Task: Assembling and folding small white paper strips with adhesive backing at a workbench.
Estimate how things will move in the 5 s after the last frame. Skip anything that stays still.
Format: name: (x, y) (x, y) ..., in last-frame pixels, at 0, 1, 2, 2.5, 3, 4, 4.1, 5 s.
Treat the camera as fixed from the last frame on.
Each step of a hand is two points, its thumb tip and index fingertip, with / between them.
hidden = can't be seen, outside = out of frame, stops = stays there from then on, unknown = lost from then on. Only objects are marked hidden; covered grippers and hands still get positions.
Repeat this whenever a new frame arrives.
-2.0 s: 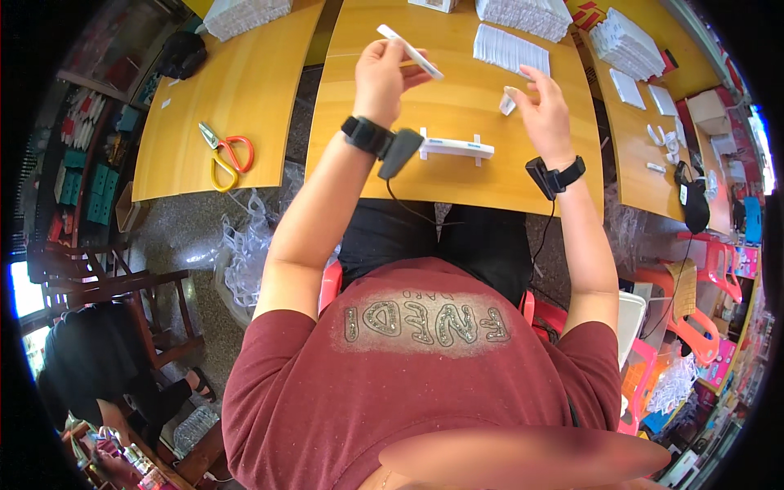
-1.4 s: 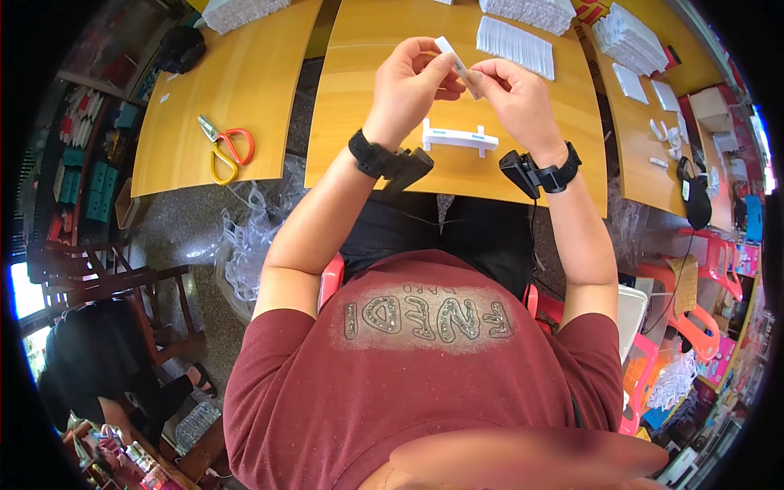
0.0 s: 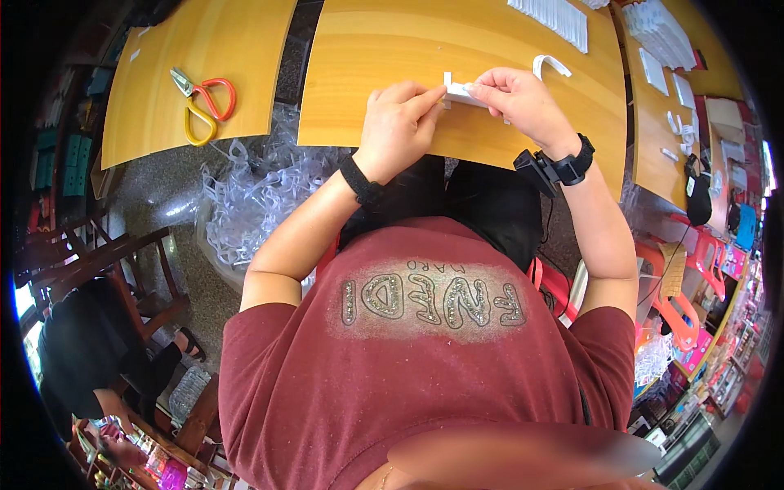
white paper strip with blue print: (463, 91) (471, 92) (482, 94) (479, 94) hidden hidden hidden hidden
white paper strip with blue print: (546, 60) (546, 60) (546, 60) (505, 37) (532, 44) (483, 17) (502, 20) (520, 72)
left hand: (439, 109)/(445, 94) (449, 95)/(450, 85) (442, 97)/(444, 88) (444, 66)/(442, 59) (517, 42)/(513, 36) (459, 4)/(468, 7) (476, 6)/(482, 10) (500, 70)/(495, 59)
right hand: (470, 88)/(473, 95) (486, 90)/(489, 98) (517, 105)/(516, 105) (513, 64)/(513, 59) (530, 28)/(518, 34) (526, 17)/outside (510, 36)/(510, 17) (529, 59)/(527, 46)

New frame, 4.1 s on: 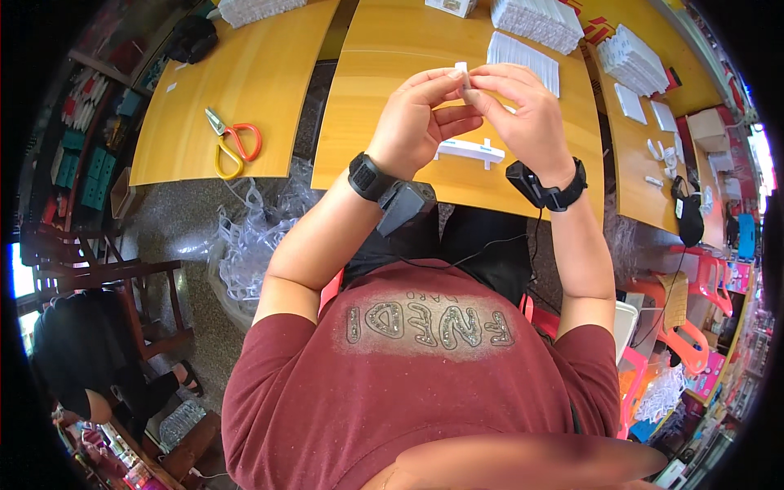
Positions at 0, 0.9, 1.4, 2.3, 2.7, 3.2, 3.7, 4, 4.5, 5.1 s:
white paper strip with blue print: (463, 78) (486, 119) (464, 132) (451, 146) (451, 145) (463, 143) (467, 146) (466, 147) (466, 147) hidden
white paper strip with blue print: (506, 109) (506, 109) (506, 109) (506, 109) (506, 109) (506, 109) (506, 109) (506, 109) (500, 112) (480, 123)
left hand: (449, 69)/(456, 72) (476, 122)/(472, 113) (431, 141)/(431, 134) unknown
right hand: (478, 91)/(477, 75) (497, 109)/(494, 98) (475, 136)/(476, 140) (459, 146)/(464, 154) (458, 146)/(461, 154) (487, 144)/(488, 151) (501, 149)/(510, 159) (499, 151)/(510, 160) (508, 109)/(511, 107) (501, 121)/(492, 104)

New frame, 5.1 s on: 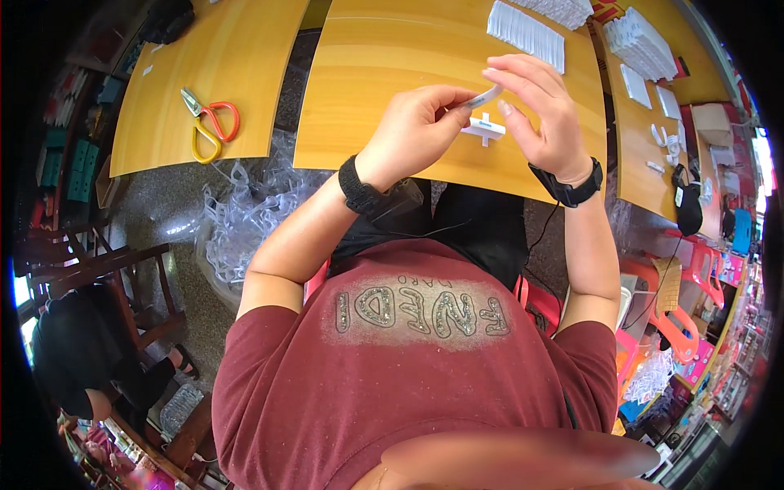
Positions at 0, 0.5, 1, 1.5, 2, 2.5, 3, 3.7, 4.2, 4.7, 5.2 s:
white paper strip with blue print: (483, 98) (476, 106) (443, 115) (441, 115) (458, 115) (466, 118) (472, 118) hidden hidden hidden hidden
small stack of white paper strips: (475, 126) (475, 126) (475, 126) (475, 126) (475, 126) (475, 126) (467, 124) (467, 79) (463, 81) (465, 87) (473, 89)
wide block of white paper strips: (527, 36) (527, 36) (527, 36) (527, 36) (527, 36) (527, 36) (527, 36) (527, 36) (527, 36) (521, 42) (526, 52)
left hand: (469, 110)/(470, 100) (429, 108)/(431, 96) (424, 132)/(429, 118) (427, 132)/(431, 118) (434, 119)/(435, 111) (431, 120)/(433, 109) (444, 127)/(442, 110) (445, 87)/(453, 50) (448, 86)/(452, 59) (445, 92)/(452, 70) (453, 93)/(462, 71)
right hand: (504, 96)/(496, 77) (487, 110)/(485, 112) (453, 115)/(457, 122) (453, 115)/(461, 122) (483, 117)/(486, 125) (498, 123)/(509, 133) (481, 137)/(488, 118) (486, 100)/(493, 65) (505, 76)/(507, 54) (543, 84)/(539, 71) (535, 69)/(536, 51)

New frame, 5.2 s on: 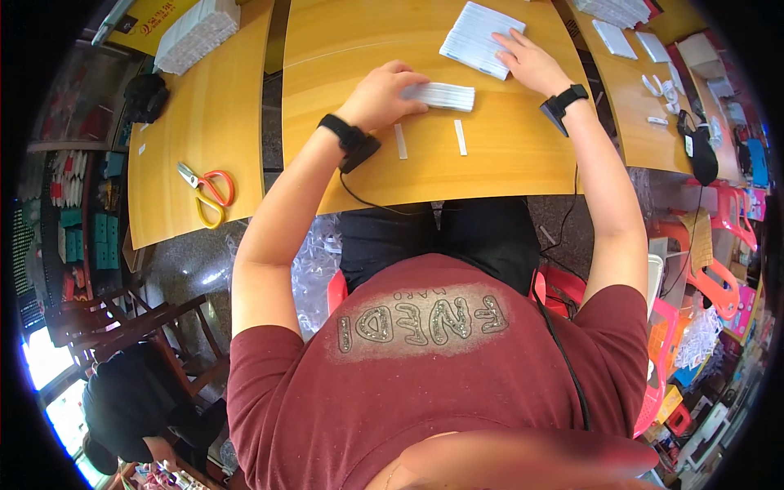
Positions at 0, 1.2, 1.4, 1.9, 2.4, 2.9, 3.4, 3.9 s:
small stack of white paper strips: (440, 96) (457, 87) (463, 84) (465, 74) stops
left hand: (423, 105)/(426, 80) (421, 89)/(427, 64) (428, 87)/(431, 63) (433, 75)/(430, 49) (438, 78)/(437, 54) (438, 77)/(439, 57) (435, 73)/(437, 45) (458, 72)/(478, 63)
right hand: (501, 53)/(498, 33) (476, 108)/(478, 78) (482, 103)/(485, 75) (488, 89)/(499, 62) (492, 94)/(503, 65) (494, 91)/(503, 62) (497, 89)/(506, 63) (498, 58)/(491, 41)

